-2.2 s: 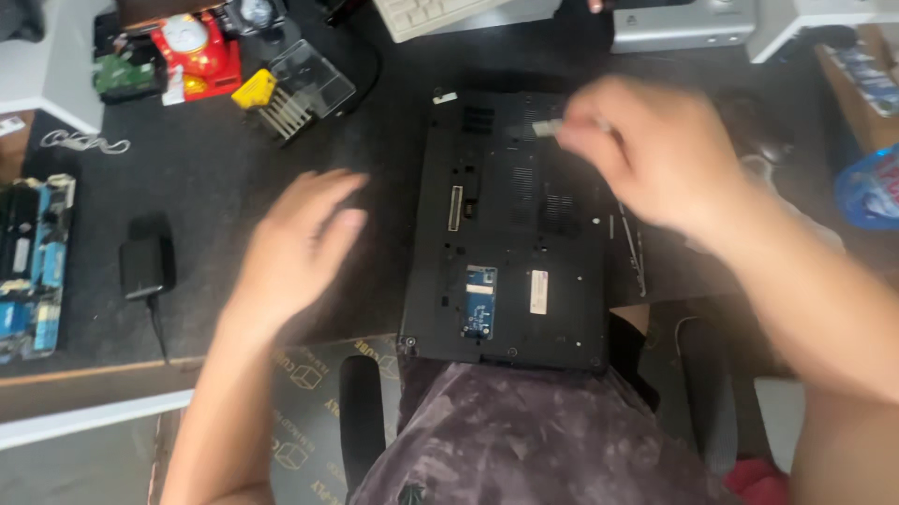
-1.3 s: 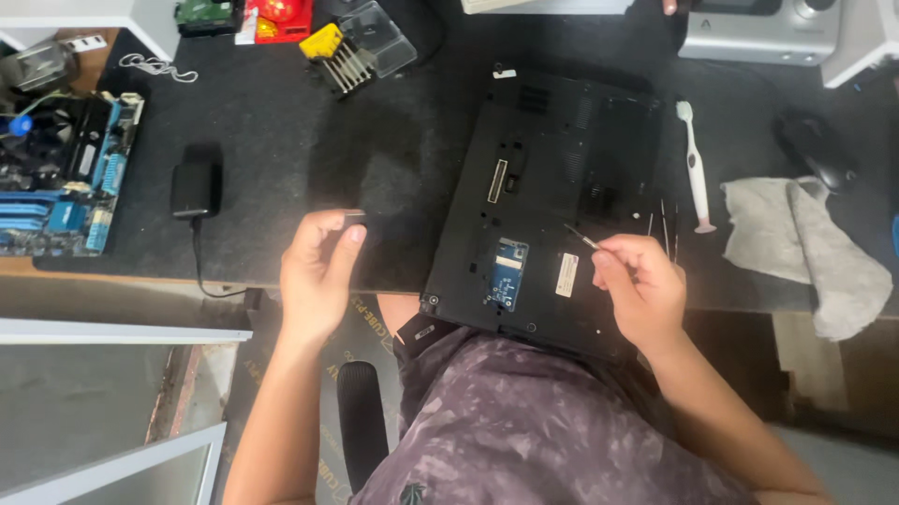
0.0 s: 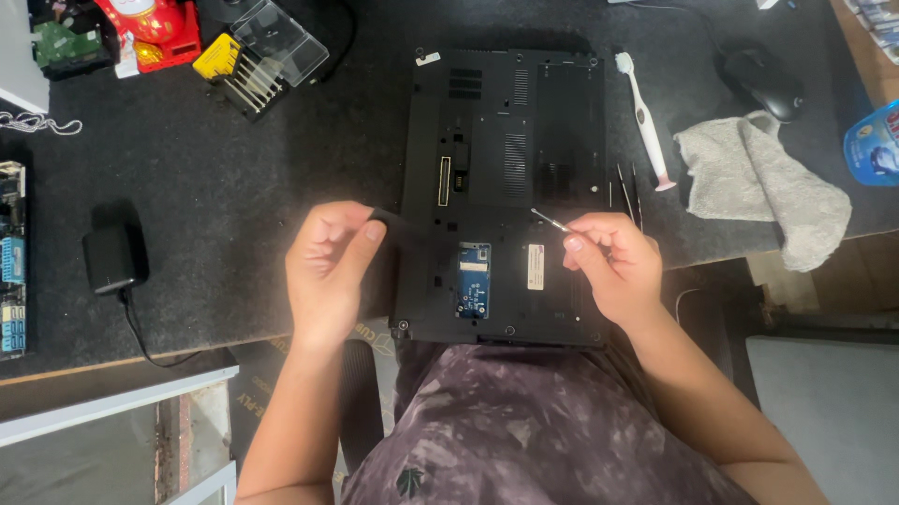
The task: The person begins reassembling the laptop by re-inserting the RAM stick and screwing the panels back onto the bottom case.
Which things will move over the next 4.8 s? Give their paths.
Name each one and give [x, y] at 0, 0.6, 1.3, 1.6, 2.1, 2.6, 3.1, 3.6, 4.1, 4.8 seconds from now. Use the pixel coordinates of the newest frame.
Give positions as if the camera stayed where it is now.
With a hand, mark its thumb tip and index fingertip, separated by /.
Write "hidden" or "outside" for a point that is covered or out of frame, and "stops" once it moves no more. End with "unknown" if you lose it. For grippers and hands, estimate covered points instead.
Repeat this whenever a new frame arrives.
small black vented cover: [407, 230] [469, 277] stops
thin silver screwdriver: [560, 227] [558, 225] [559, 225] [558, 225] [531, 237] [518, 249] [518, 246] [522, 244] [528, 239] [532, 242]
tiny black screw: [284, 220] [284, 220] [284, 220] [284, 220] [275, 227] [267, 232] [293, 231] [479, 241] hidden hidden
left hand: [374, 223]/[364, 215] [462, 251]/[460, 238] [474, 254]/[476, 239] [470, 267]/[471, 242] [488, 310]/[477, 274] [276, 233]/[267, 229] [302, 234]/[299, 231] [472, 250]/[473, 243] [466, 264]/[465, 243] [463, 274]/[465, 246]
right hand: [570, 237]/[572, 228] [568, 236]/[570, 226] [568, 235]/[569, 226] [567, 238]/[569, 227] [537, 240]/[536, 234] [525, 250]/[523, 245] [523, 251]/[522, 245] [525, 249]/[526, 241] stops

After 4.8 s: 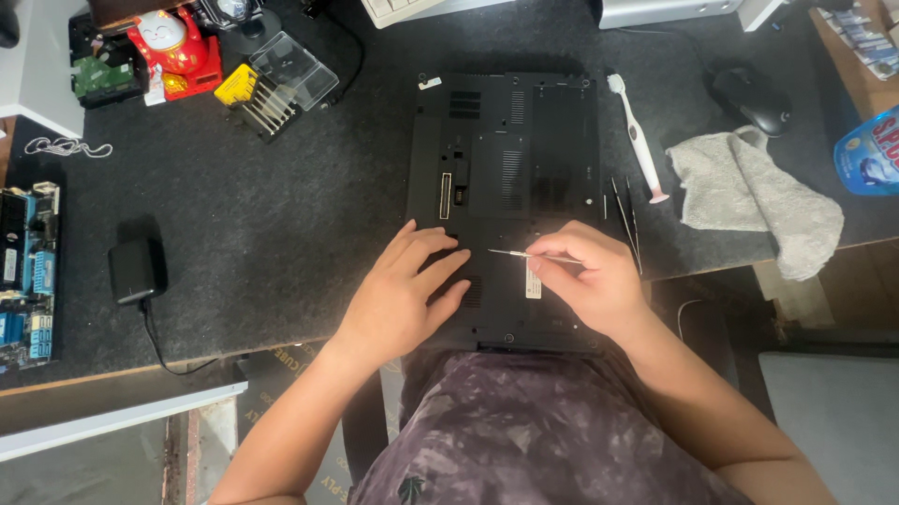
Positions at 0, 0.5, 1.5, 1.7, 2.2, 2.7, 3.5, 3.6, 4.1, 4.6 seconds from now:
thin silver screwdriver: [530, 254] [518, 264] [514, 261] [514, 261] [515, 259] [516, 260] [513, 261] [513, 260] [500, 254] [494, 253]
right hand: [527, 259]/[529, 255] [519, 270]/[516, 268] [520, 265]/[513, 263] [521, 265]/[513, 261] [522, 262]/[515, 259] [522, 263]/[514, 261] [519, 262]/[511, 260] [520, 260]/[513, 259] [513, 252]/[506, 254] [503, 251]/[505, 251]

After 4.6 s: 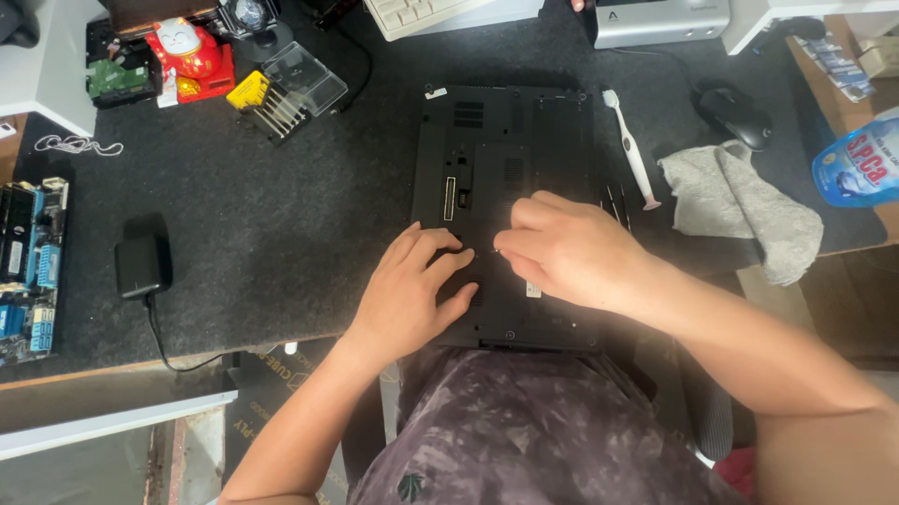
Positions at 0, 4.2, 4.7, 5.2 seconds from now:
thin silver screwdriver: [499, 251] [470, 241] [463, 239] [465, 233]
right hand: [507, 249]/[508, 250] [478, 263]/[485, 246] [476, 241]/[481, 248] [498, 237]/[493, 254]

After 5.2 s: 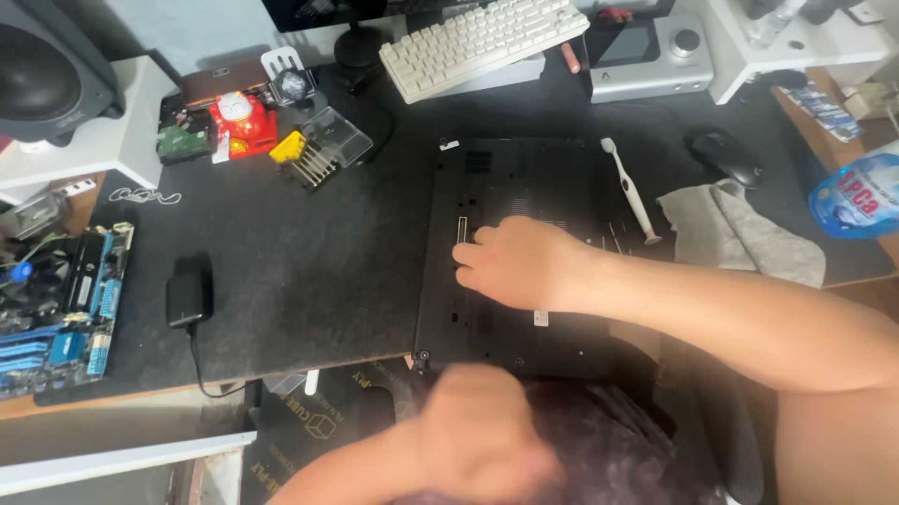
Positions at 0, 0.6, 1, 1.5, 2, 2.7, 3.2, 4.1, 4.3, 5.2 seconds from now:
black laptop: [514, 255] [519, 252] [512, 242] [506, 225] [512, 219] [514, 211] [515, 213] [506, 214] stops
thin silver screwdriver: [472, 264] [490, 260] [510, 234] hidden hidden hidden [690, 213] stops
dark metal tweezers: [620, 240] [620, 240] [620, 240] [620, 240] [672, 250] [699, 242] [689, 239] [706, 226] stops
left hand: [515, 407]/[505, 437] [490, 383]/[471, 302] [432, 342]/[435, 268] [488, 352]/[432, 272] [474, 329]/[427, 260] [482, 311]/[431, 240] [592, 342]/[603, 328] [544, 287]/[505, 217] [541, 286]/[500, 218] [517, 301]/[471, 212]
right hand: [502, 267]/[498, 283] [497, 282]/[504, 274] [515, 237]/[536, 230] [698, 212]/[702, 208] [641, 267]/[657, 242] [684, 262]/[685, 252] [689, 260]/[686, 248] [794, 196]/[804, 189] [705, 205]/[711, 198] [679, 252]/[683, 232]

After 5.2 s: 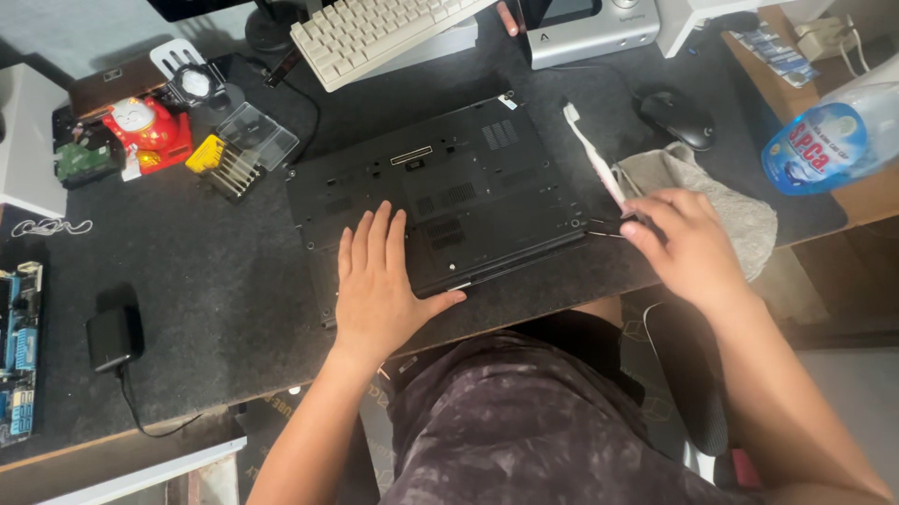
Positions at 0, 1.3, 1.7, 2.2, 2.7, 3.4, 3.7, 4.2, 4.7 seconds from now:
thin silver screwdriver: [629, 185] [510, 174] [506, 177] [498, 175] [487, 172] [479, 176] [480, 174] [480, 169] [481, 135]
left hand: [462, 304]/[399, 216] [465, 301]/[419, 223] stops
right hand: [626, 230]/[629, 207] [519, 158]/[523, 152] [517, 162]/[521, 156] [503, 165]/[510, 165] [487, 170]/[504, 168] [483, 190]/[497, 175] [483, 185]/[498, 172] [477, 182]/[503, 163] [484, 134]/[503, 136]

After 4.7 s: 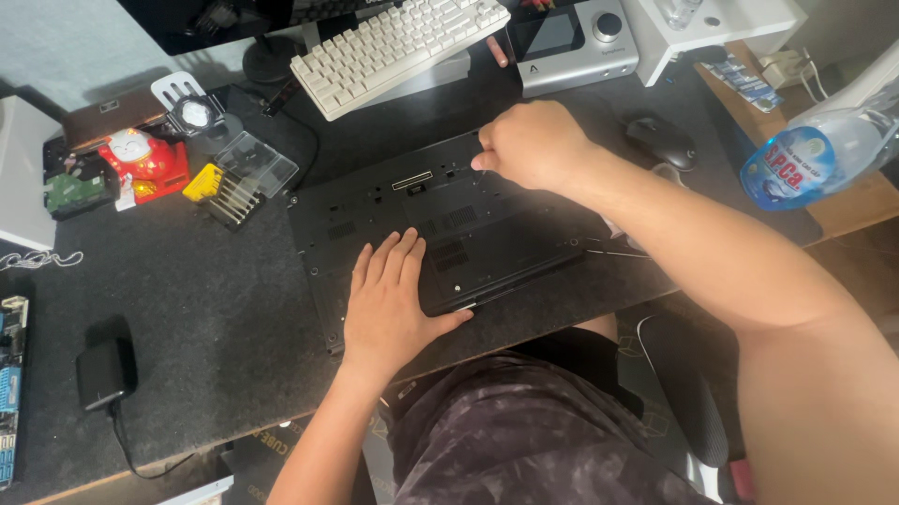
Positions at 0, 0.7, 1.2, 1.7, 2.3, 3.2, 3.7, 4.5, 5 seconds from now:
thin silver screwdriver: [482, 157] [469, 160] [467, 162] [469, 158] [472, 160] [508, 167] [515, 185] [505, 174] [500, 184]
left hand: [468, 319]/[421, 246] [467, 318]/[420, 244] [467, 312]/[420, 243] [469, 313]/[420, 242] [468, 313]/[419, 242] [469, 318]/[422, 244] [468, 319]/[420, 240] [469, 319]/[420, 241] [437, 299]/[386, 228]
right hand: [483, 157]/[501, 158] [470, 165]/[487, 157] [475, 167]/[499, 168] [465, 167]/[486, 156] [482, 160]/[488, 155] [510, 165]/[513, 161] [517, 187]/[512, 180] [486, 179]/[497, 183] [475, 195]/[489, 199]

